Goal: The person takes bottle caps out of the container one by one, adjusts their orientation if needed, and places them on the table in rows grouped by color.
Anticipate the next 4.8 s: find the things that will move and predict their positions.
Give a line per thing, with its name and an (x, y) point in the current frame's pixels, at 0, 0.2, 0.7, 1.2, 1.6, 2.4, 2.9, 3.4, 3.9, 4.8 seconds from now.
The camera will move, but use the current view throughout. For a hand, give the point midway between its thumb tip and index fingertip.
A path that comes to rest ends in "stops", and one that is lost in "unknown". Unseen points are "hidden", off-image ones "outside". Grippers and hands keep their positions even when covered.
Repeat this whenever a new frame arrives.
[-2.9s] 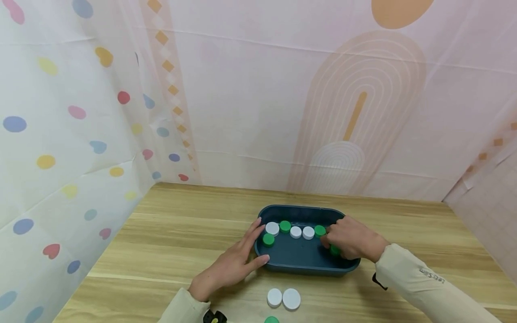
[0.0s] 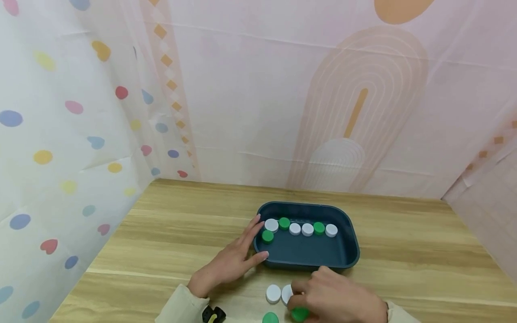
green bottle cap: (300, 313) (295, 318) stops
right hand: (280, 316) (276, 320) outside outside outside (292, 282) (305, 250) (314, 240) (316, 235) (318, 234)

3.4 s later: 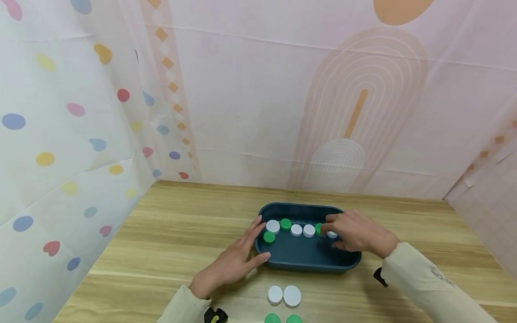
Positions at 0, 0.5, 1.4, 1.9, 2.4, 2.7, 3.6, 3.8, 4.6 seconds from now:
white bottle cap: (332, 234) (332, 233) (333, 237) (334, 237) (334, 242) (333, 248) (321, 275) (317, 283) (309, 298)
right hand: (315, 241) (317, 236) (319, 234) (319, 237) (319, 244) (318, 251) (305, 275) (301, 283) (294, 299)

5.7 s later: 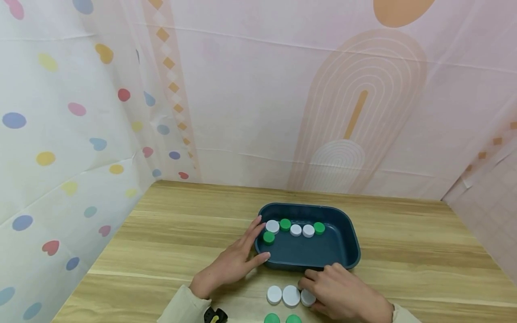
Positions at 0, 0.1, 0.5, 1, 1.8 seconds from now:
right hand: (292, 298) (292, 297) (295, 294) (303, 276) unknown

